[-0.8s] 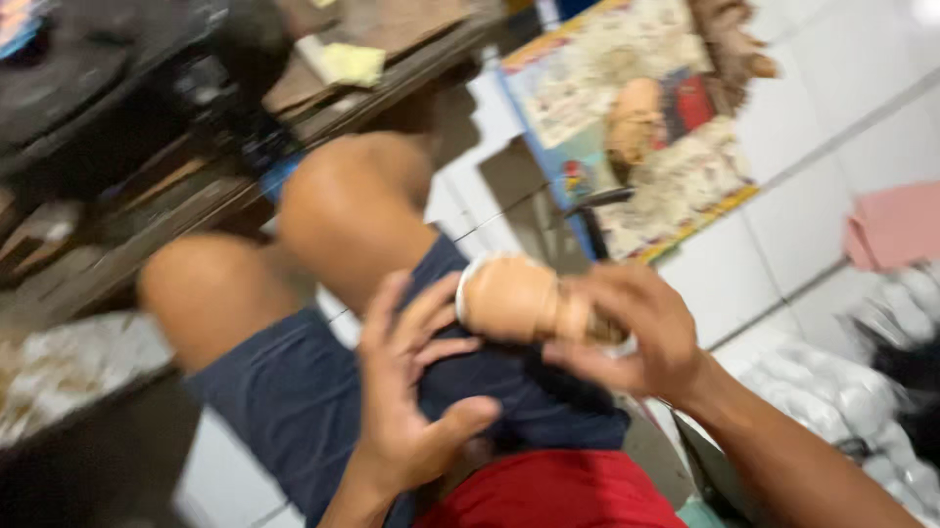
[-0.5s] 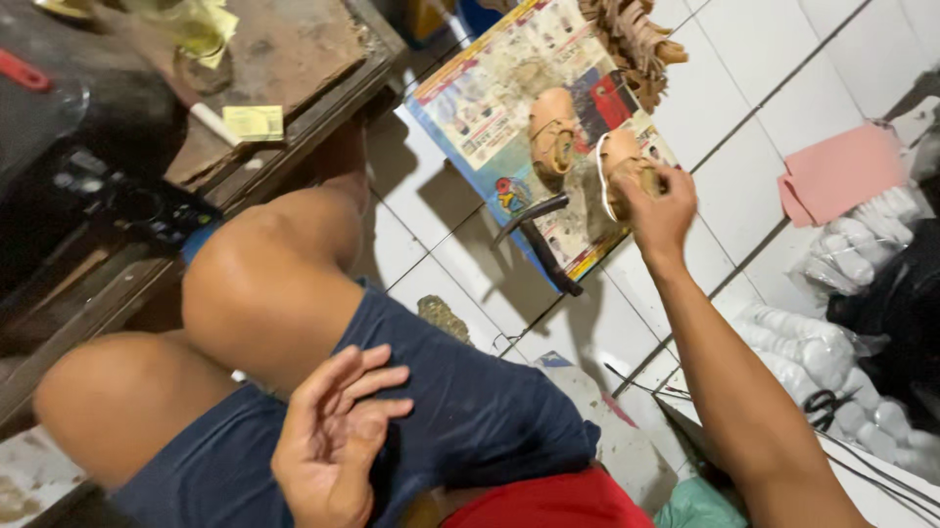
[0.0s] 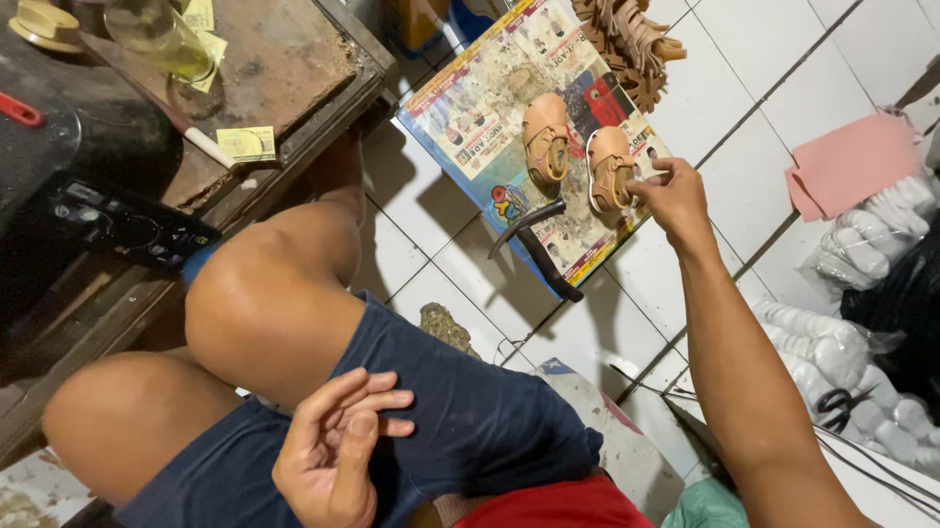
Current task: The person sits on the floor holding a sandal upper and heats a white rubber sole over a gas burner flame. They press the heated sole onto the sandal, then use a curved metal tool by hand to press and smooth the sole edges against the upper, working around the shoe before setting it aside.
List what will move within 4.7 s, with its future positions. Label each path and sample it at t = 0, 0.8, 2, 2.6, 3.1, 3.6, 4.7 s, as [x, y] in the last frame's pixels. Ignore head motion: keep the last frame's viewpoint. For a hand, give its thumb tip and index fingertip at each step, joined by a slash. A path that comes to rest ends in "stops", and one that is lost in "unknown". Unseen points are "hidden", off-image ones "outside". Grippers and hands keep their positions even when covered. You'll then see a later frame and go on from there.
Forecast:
tan sandal with white sole on a shoe last: [611, 170] [527, 119] [280, 435] [189, 480] [246, 453] [275, 441] [242, 454]
black curved metal tool: [535, 246] [535, 246] [535, 246] [535, 246] [531, 248] [527, 251] [419, 368]
left hand: [364, 413]/[357, 375] [370, 379]/[363, 338] [304, 504]/[159, 401] outside/[172, 416] [240, 477]/[170, 420] [228, 459]/[196, 416] [248, 465]/[167, 420]
right hand: [624, 179]/[652, 158] [558, 162]/[502, 155] [367, 397]/[315, 370] [367, 383]/[328, 343] [513, 251]/[519, 199] [517, 252]/[506, 221] [361, 416]/[337, 404]

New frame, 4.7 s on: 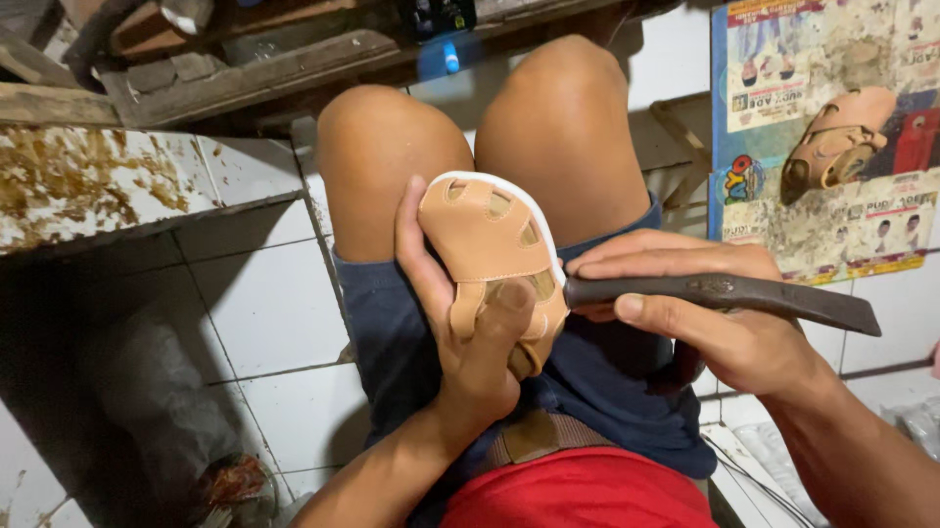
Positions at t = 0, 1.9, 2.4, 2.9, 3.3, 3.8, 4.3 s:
black curved metal tool: [712, 298] hidden [747, 230] stops
left hand: [519, 284]/[423, 187] outside unknown

